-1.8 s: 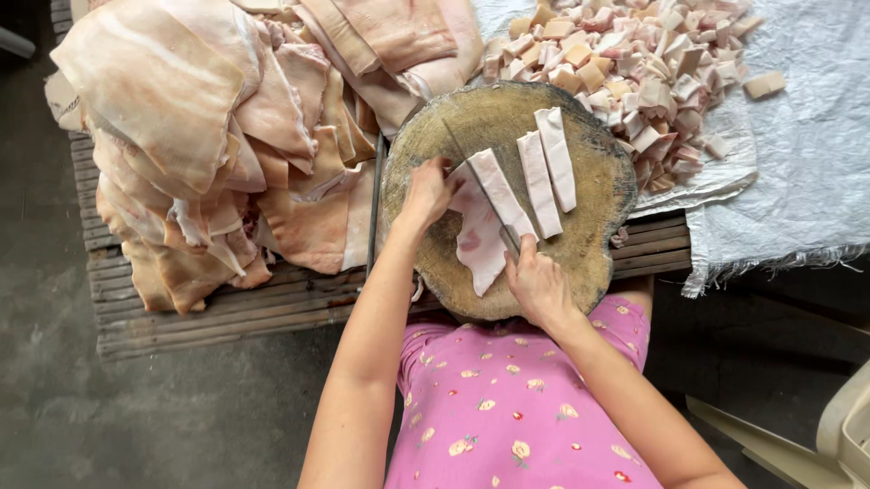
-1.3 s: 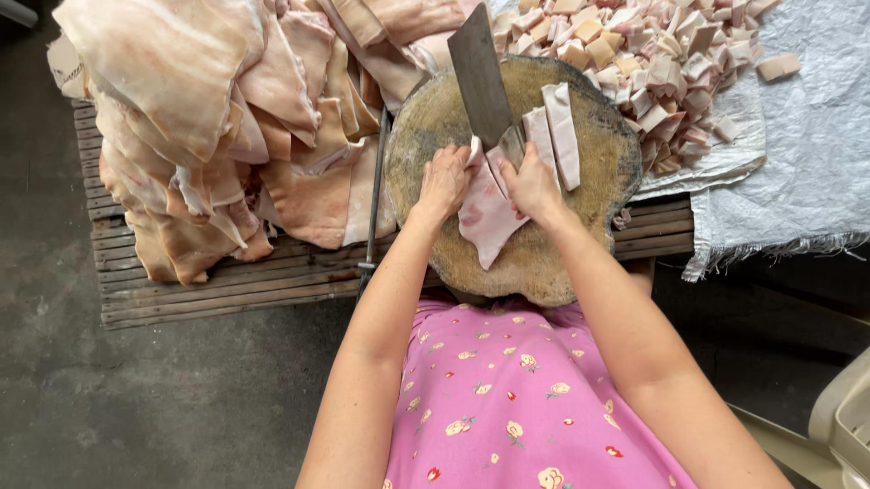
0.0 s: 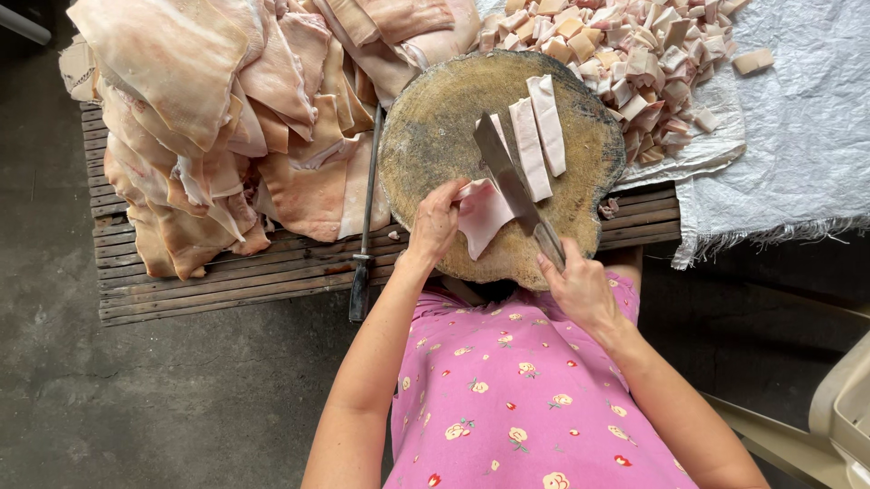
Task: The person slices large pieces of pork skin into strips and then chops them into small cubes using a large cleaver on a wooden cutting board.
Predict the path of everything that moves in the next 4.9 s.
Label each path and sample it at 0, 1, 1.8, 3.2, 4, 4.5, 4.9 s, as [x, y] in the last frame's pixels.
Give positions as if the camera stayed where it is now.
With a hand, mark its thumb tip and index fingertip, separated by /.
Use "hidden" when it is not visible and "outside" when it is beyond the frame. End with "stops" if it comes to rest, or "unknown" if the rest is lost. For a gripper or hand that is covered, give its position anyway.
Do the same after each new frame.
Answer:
cleaver: [510, 183] [523, 173] [463, 137] [480, 183] [517, 164] [525, 161] [622, 96]
irregular piece of pork skin: [483, 215] [472, 198] [485, 209] [473, 218] [468, 192] stops
pork skin strip: [499, 139] [520, 152] [503, 145] stops
left hand: [448, 203]/[464, 178] [428, 153]/[421, 135] [454, 156]/[442, 140] [449, 205]/[457, 190] [364, 232]/[340, 225] [355, 261]/[338, 270] [364, 320]/[354, 310]
right hand: [538, 256]/[552, 242] [543, 244]/[561, 241] [493, 203]/[511, 195] [515, 258]/[532, 249] [534, 240]/[548, 228] [551, 230]/[573, 207] [597, 207]/[626, 176]

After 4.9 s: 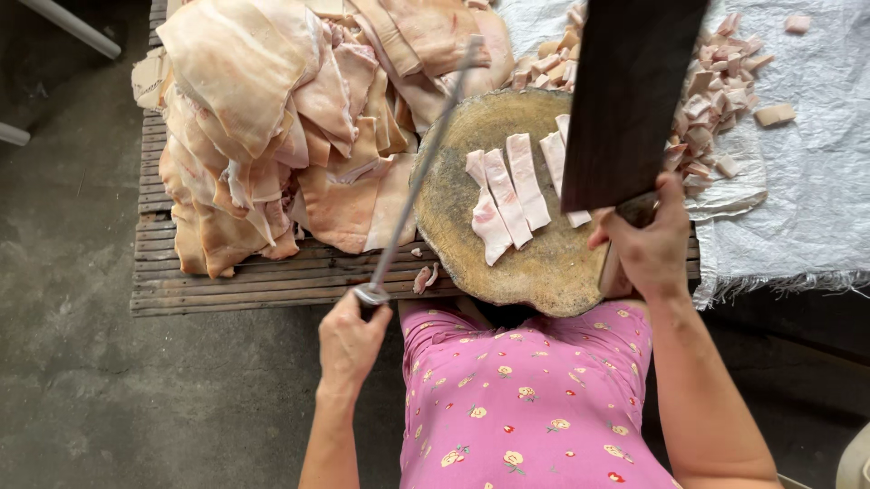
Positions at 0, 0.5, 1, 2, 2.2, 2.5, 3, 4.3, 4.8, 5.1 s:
cleaver: [628, 115] [567, 212] [565, 214] [568, 242] [838, 70] [568, 234] [575, 254] [722, 174] [736, 168] [639, 197]
honing steel with black handle: [415, 190] [494, 181] [524, 171] [526, 175] [573, 227] [493, 149] [516, 151] [608, 262] [610, 263] [569, 164]
left hand: [385, 304]/[377, 295] [445, 293]/[440, 285] [464, 280]/[459, 271] [460, 291]/[455, 280] [485, 322]/[479, 309] [452, 275]/[427, 266] [450, 257]/[412, 259] [496, 332]/[457, 319] [491, 341]/[454, 323] [475, 277]/[437, 277]
right hand: [605, 210]/[631, 185] [606, 267]/[625, 254] [609, 271]/[621, 253] [625, 290]/[634, 266] [723, 190]/[791, 136] [611, 293]/[622, 272] [620, 325]/[615, 279] [673, 265]/[687, 239] [685, 254]/[697, 239] [640, 287]/[649, 248]

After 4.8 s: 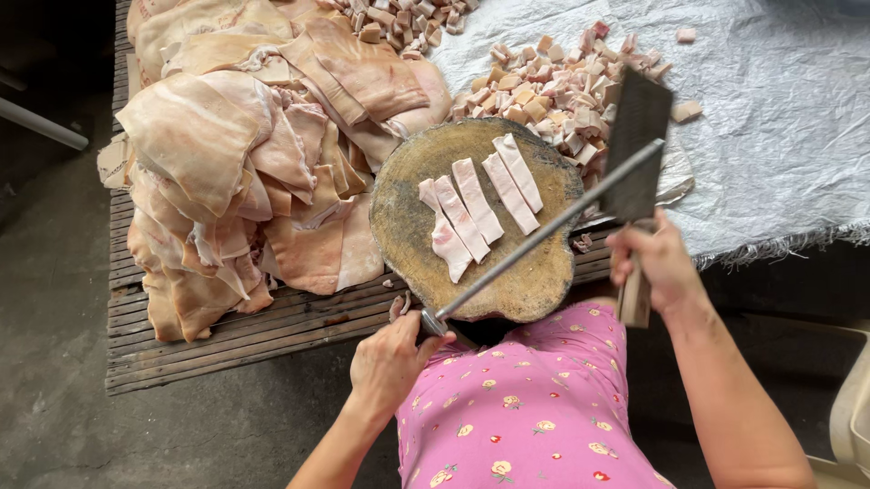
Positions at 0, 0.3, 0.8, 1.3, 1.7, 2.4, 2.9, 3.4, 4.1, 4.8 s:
cleaver: [635, 156] [566, 193] [556, 218] [557, 222] [529, 250] [601, 162] [589, 173] [559, 207] [643, 147] [545, 229]
honing steel with black handle: [530, 244] [483, 169] [488, 168] [485, 169] [480, 174] [461, 212] [480, 244] [493, 229] [529, 240] [492, 224]
left hand: [452, 339]/[418, 329] [431, 283]/[399, 290] [433, 283]/[400, 289] [434, 282]/[406, 288] [431, 282]/[401, 287] [415, 299]/[386, 293] [438, 317]/[402, 314] [442, 317]/[409, 319] [449, 337]/[415, 332] [442, 321]/[417, 319]
right hand: [611, 235]/[622, 222] [581, 271]/[586, 237] [580, 287]/[580, 253] [582, 297]/[580, 262] [573, 318]/[561, 274] [606, 253]/[625, 235] [604, 253]/[619, 230] [597, 276]/[614, 246] [610, 239]/[627, 218] [570, 303]/[565, 271]

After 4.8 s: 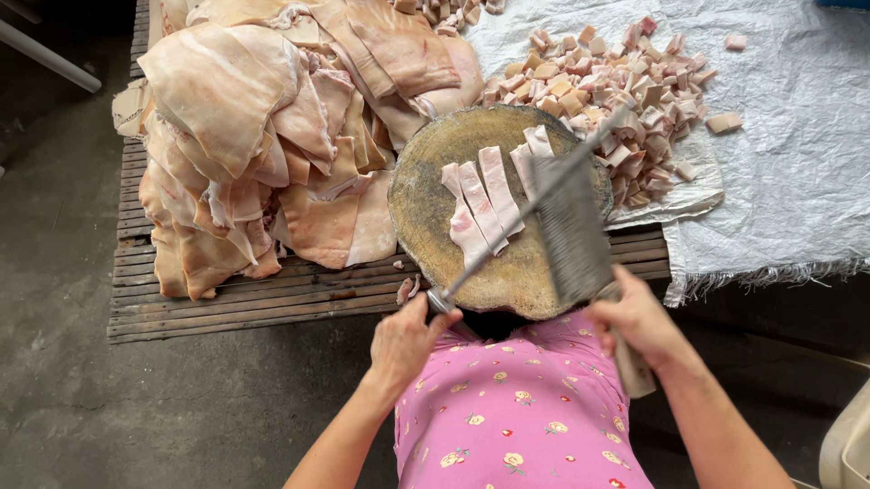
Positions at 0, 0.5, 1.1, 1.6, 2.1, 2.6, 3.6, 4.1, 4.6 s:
cleaver: [574, 234] [623, 220] [584, 194] [511, 214] [587, 196] [582, 181] [540, 161] [578, 113] [577, 108]
honing steel with black handle: [517, 221] [369, 217] [359, 225] stops
irregular piece of pork skin: [462, 224] [462, 224] [462, 224] [435, 205] [499, 142] [512, 185] stops
pork skin strip: [540, 144] [540, 144] [540, 144] [495, 162] hidden hidden hidden hidden hidden
pork skin strip: [525, 171] [525, 171] [525, 171] [479, 169] hidden hidden hidden hidden hidden
pork skin strip: [500, 189] [500, 189] [500, 189] [471, 165] [489, 106] stops
pork skin strip: [483, 208] [483, 208] [483, 208] [454, 203] hidden hidden hidden hidden hidden
left hand: [459, 317]/[432, 311] [366, 278]/[349, 294] [433, 207]/[419, 197] [439, 201]/[433, 196] [504, 159]/[501, 128] [489, 192]/[481, 187] [493, 191]/[492, 184] stops
right hand: [591, 313]/[588, 278] [619, 278]/[637, 263] [575, 259]/[605, 218] [527, 272]/[533, 244] [582, 264]/[601, 237] [584, 242]/[601, 231] [553, 226]/[571, 217] [565, 209]/[580, 208] [572, 198]/[587, 199]

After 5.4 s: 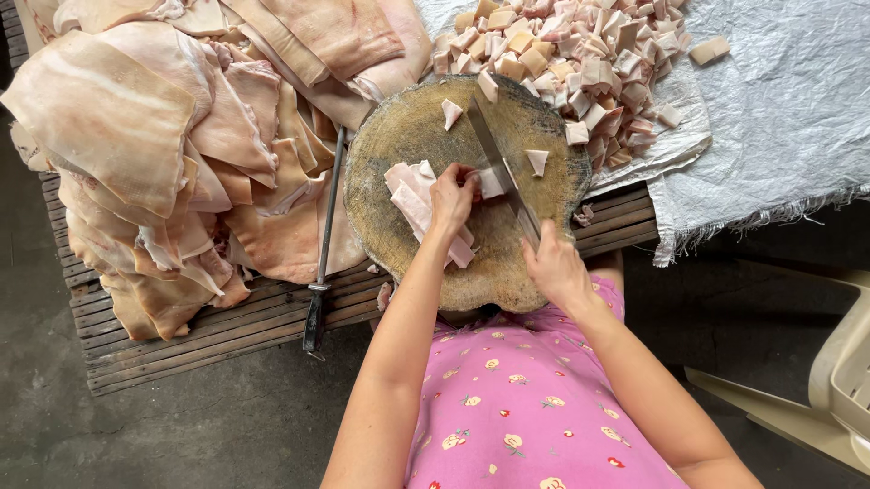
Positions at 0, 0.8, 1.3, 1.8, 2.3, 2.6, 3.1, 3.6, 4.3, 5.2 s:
cleaver: [496, 160] [495, 171] [508, 169] [551, 162] [550, 149] [496, 120] [548, 95] [543, 123] [550, 98] [506, 166]
pork skin strip: hidden hidden [418, 200] [467, 207] [465, 180] [466, 181] [476, 181] [484, 187] [493, 179] [484, 187]
left hand: [474, 177]/[474, 172] [485, 196]/[481, 199] [412, 183]/[399, 169] [464, 198]/[466, 173] [434, 196]/[424, 189] [435, 197]/[427, 192] [453, 191]/[447, 184] [466, 193]/[459, 185] [476, 187]/[470, 180] [472, 187]/[466, 175]
right hand: [524, 235]/[542, 227] [519, 241]/[538, 235] [551, 260]/[561, 243] [574, 241]/[590, 237] [570, 243]/[586, 229] [521, 228]/[541, 219] [557, 217]/[572, 211] [562, 226]/[577, 217] [552, 230]/[569, 218] [535, 241]/[549, 240]

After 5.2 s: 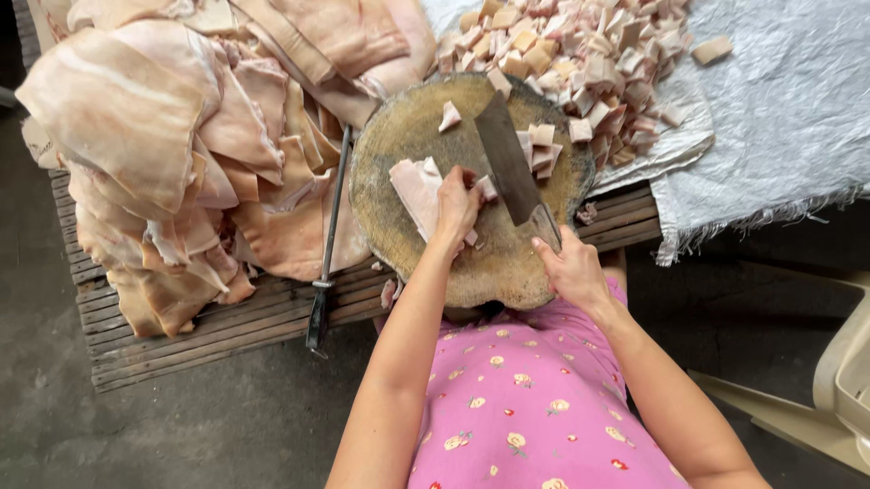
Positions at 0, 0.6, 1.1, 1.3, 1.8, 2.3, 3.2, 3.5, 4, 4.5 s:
cleaver: [510, 166] [527, 197] [540, 175] [540, 173] [534, 125] [516, 133] [484, 132] [501, 165] [485, 174] [475, 225]
pork skin strip: [446, 202] [446, 202] [459, 208] [484, 175] [478, 181] [475, 180] [477, 181] [470, 187] [470, 185] [462, 187]
pork skin strip: [419, 201] [420, 235] [408, 228] stops
left hand: [475, 186]/[470, 175] [407, 206]/[388, 180] [468, 189]/[447, 153] [482, 166]/[477, 146] [442, 198]/[434, 191] [443, 197]/[439, 190] [454, 194]/[452, 187] [460, 188]/[455, 187] [463, 186]/[458, 184] [385, 215]/[363, 194]
right hand: [538, 241]/[552, 240] [568, 265]/[583, 257] [568, 250]/[588, 242] [571, 247]/[589, 238] [561, 245]/[576, 228] [554, 235]/[569, 219] [520, 240]/[537, 227] [537, 244]/[551, 238] [524, 256]/[537, 251] [528, 285]/[542, 276]

